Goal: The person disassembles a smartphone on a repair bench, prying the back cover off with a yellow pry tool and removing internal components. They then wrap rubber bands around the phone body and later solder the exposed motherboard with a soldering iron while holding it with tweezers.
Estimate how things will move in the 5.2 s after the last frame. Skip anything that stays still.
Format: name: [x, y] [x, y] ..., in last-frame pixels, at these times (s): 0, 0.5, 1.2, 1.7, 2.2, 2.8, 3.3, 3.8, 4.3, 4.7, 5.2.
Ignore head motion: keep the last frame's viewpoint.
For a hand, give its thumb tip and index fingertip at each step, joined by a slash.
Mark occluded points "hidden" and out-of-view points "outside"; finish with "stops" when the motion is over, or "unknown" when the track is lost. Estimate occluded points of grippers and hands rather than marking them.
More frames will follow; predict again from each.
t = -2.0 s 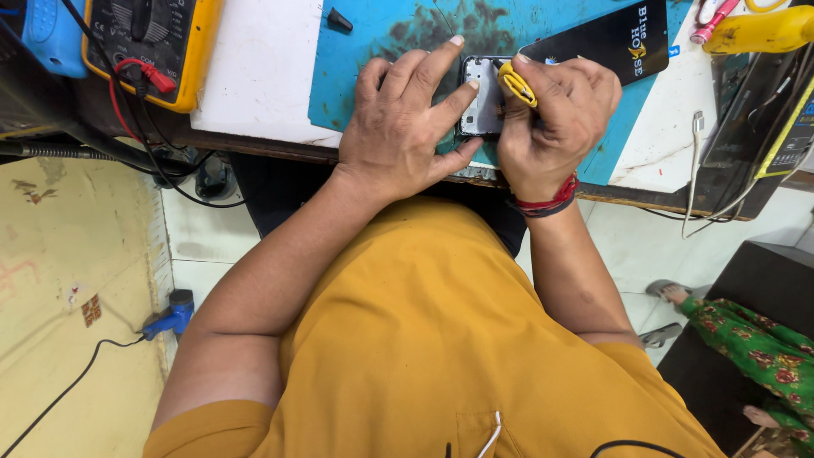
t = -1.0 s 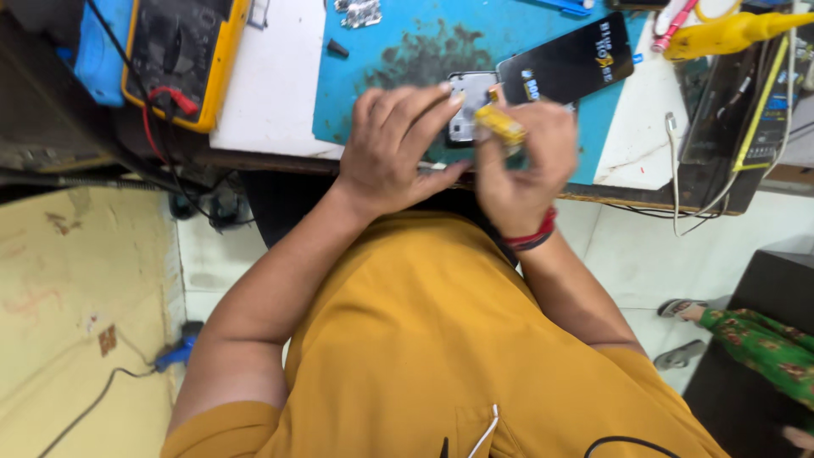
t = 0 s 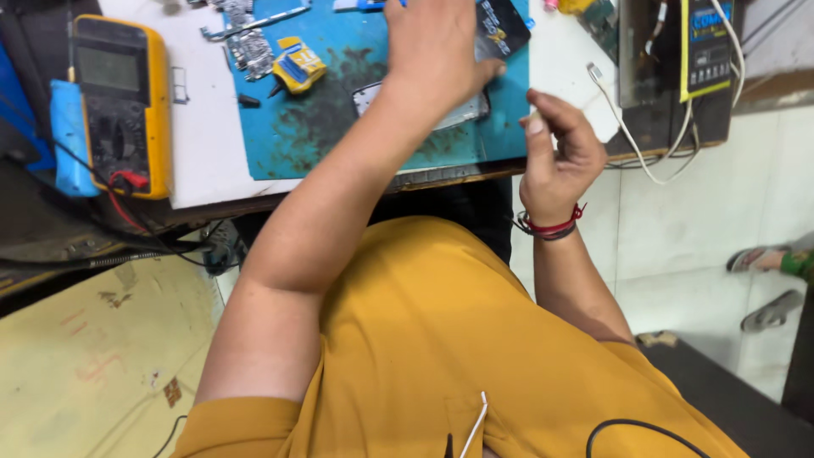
yellow glue tube: [296, 66] [296, 66] [296, 66] [296, 66] [296, 66] [296, 66] [428, 14] [555, 102] [506, 65] [499, 65] [501, 70]
black phone display panel: [499, 28] [490, 36] [326, 132] [327, 135] [326, 133] [339, 146] [354, 148] [375, 130] [371, 138] [374, 143] [377, 145]
left hand: [500, 67]/outside [499, 69]/[471, 5] [343, 172]/[305, 82] [353, 167]/[316, 76] [352, 165]/[310, 77] [350, 186]/[295, 98] [363, 187]/[307, 95] [396, 161]/[355, 58] [390, 162]/[341, 65] [388, 165]/[335, 69] [387, 173]/[333, 78]
right hand: [536, 118]/[540, 100] [544, 120]/[545, 105] [361, 92]/[334, 43] [361, 80]/[353, 57] [405, 188]/[399, 180] [305, 40]/[297, 11] outside [585, 87]/[568, 59] [486, 57]/[496, 49] [480, 58]/[486, 49] [483, 62]/[488, 54]

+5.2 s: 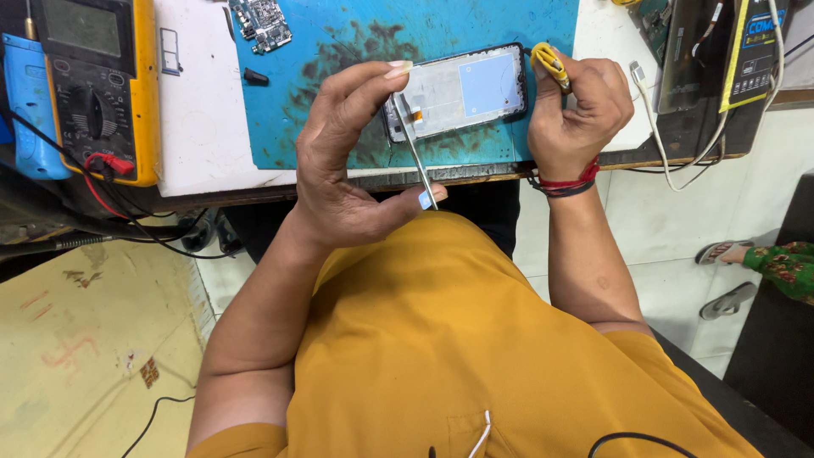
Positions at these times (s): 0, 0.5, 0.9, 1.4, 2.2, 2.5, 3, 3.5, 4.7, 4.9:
yellow glue tube: [551, 66] [552, 77] [547, 61] [549, 72] [555, 123] [561, 116] [559, 115] [568, 108] [558, 101] [563, 101]
left hand: [441, 192]/[402, 83] [441, 194]/[402, 86] [440, 193]/[403, 87] [443, 193]/[404, 90] [445, 195]/[408, 90] [451, 195]/[412, 91] stops
right hand: [540, 58]/[550, 51] [540, 70]/[551, 63] [536, 55]/[545, 48] [536, 65]/[547, 65] [542, 116]/[554, 115] [547, 111]/[559, 109] [547, 110]/[557, 107] [555, 103]/[568, 109] [547, 95]/[559, 93] [552, 94]/[565, 98]

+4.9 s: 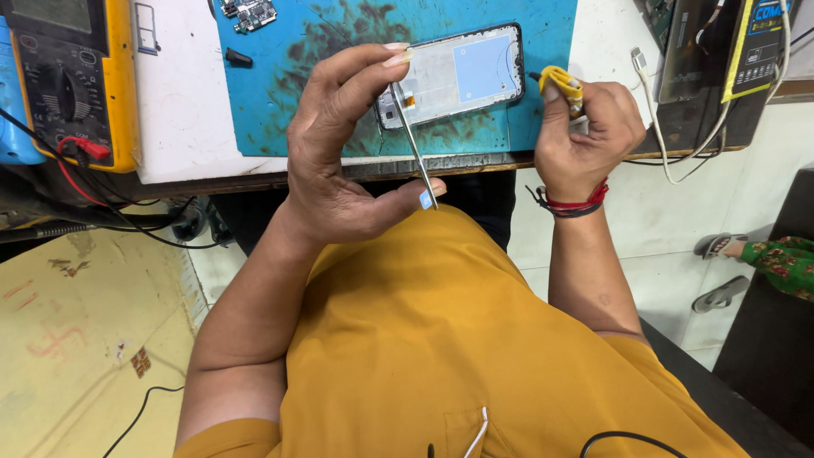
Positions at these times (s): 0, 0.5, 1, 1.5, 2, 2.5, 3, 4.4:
yellow glue tube: [561, 88] [623, 22] stops
black phone display panel: [413, 142] [490, 111] [522, 78] [493, 85] [454, 86] [439, 82] [421, 84] [426, 111]
smartphone body frame: [450, 78] [450, 78] [450, 78] [450, 78] [450, 78] [450, 78] [415, 86] [422, 115]
left hand: [439, 187]/[399, 72] [486, 169]/[495, 42] [482, 132]/outside [471, 134]/[457, 1] [391, 134]/[350, 71] [368, 140]/[341, 88] [409, 171]/[381, 104] [378, 149]/[331, 80]
right hand: [549, 80]/[563, 84] [591, 82]/[664, 27] [557, 83]/[562, 44] [496, 127]/[467, 59] [486, 126]/[451, 61] [467, 124]/[427, 65] [456, 121]/[408, 66] [434, 150]/[407, 92]

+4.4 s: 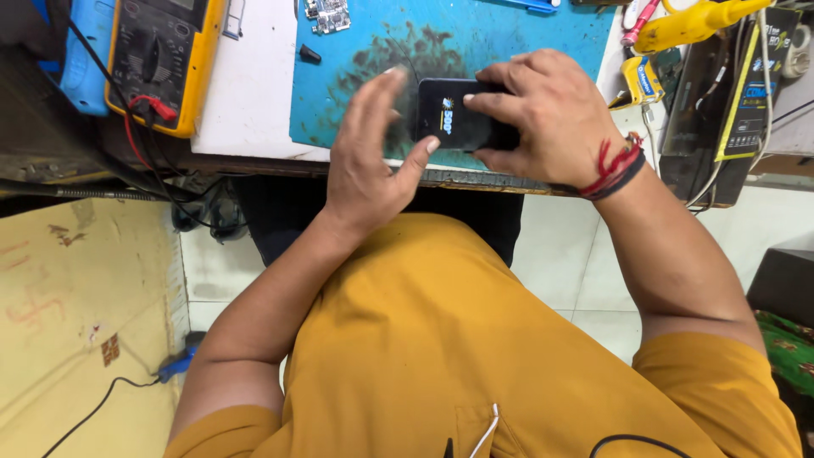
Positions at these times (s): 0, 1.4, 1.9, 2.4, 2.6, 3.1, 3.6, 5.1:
black phone display panel: [481, 117] [452, 116] [363, 112] [396, 105] [428, 99] [438, 132] [437, 134] [445, 198]
smartphone body frame: [481, 117] [459, 104] [365, 104] [393, 100] [429, 95] [441, 131] [440, 133] [449, 200]
pink rubber band: hidden hidden hidden hidden hidden [492, 73] [488, 71] [485, 115]
left hand: [434, 143]/[402, 79] [401, 103]/[405, 86] [340, 93]/[336, 76] [386, 81]/[389, 41] [427, 71]/[438, 45] [437, 98]/[452, 75] [433, 105]/[446, 79] [483, 167]/[499, 149]
right hand: [480, 153]/[468, 98] [503, 138]/[498, 123] unknown

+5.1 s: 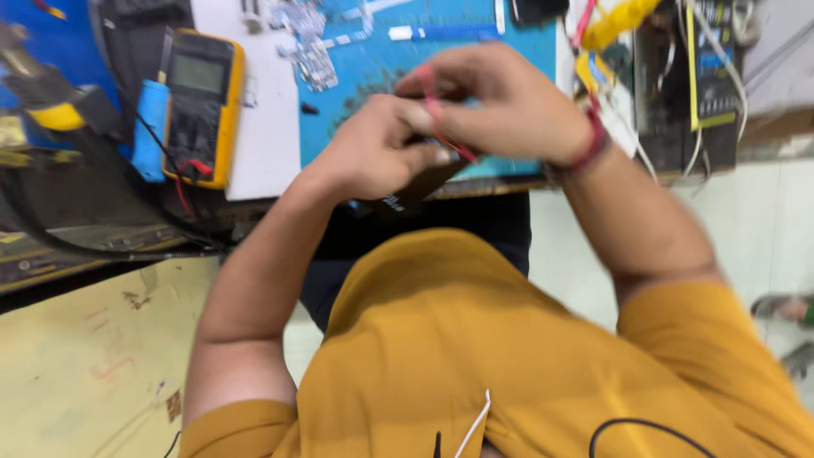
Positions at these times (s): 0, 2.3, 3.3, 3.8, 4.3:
black phone display panel: [413, 184] [399, 123] [418, 128] [431, 141] [439, 178]
smartphone body frame: [413, 182] [399, 123] [418, 128] [432, 136] [442, 173]
pink rubber band: [439, 117] [352, 114] hidden hidden hidden
orange rubber band: hidden hidden [512, 145] [471, 164] [455, 185]
left hand: [437, 153]/[449, 137] [390, 158]/[378, 120] [435, 162]/[430, 84] [444, 149]/[437, 115] [426, 179]/[426, 166]

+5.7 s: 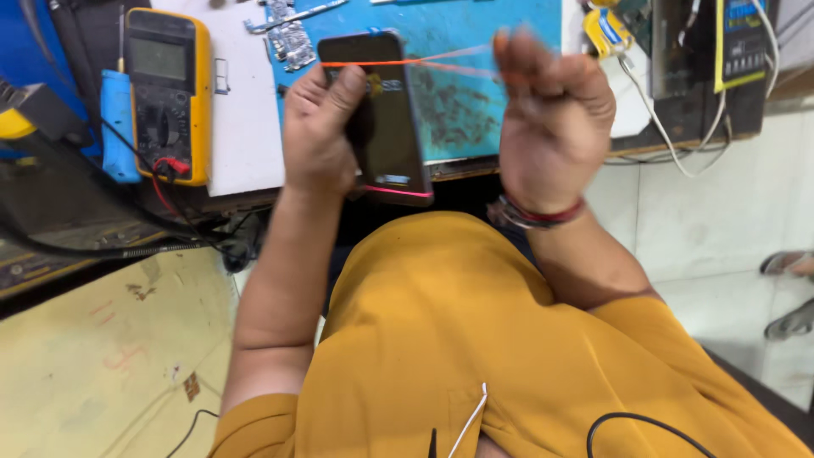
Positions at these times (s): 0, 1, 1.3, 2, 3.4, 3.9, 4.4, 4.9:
black phone display panel: [378, 118] [297, 240] [216, 265] [353, 145] [373, 136] [392, 89] stops
smartphone body frame: [378, 118] [298, 235] [216, 260] [353, 133] [378, 125] [392, 89] stops
pink rubber band: [397, 192] [266, 284] [215, 309] [352, 177] hidden [436, 137] [442, 80] [442, 80]
orange rubber band: [401, 62] [314, 211] [220, 235] [354, 127] [379, 133] [354, 49] [346, 98] [346, 98]
SIM card tray: [221, 75] [221, 75] hidden hidden [404, 115] hidden hidden hidden
left hand: [351, 67]/[364, 55] [318, 221]/[328, 210] [227, 240]/[233, 225] [362, 134]/[362, 122] [408, 132]/[405, 110] [348, 55]/[361, 40] [367, 175]/[320, 129] [402, 157]/[401, 154]
right hand: [532, 89]/[539, 62] [209, 94]/[208, 51] [204, 100]/[198, 60] [433, 79]/[422, 54] [385, 110]/[387, 96] unknown

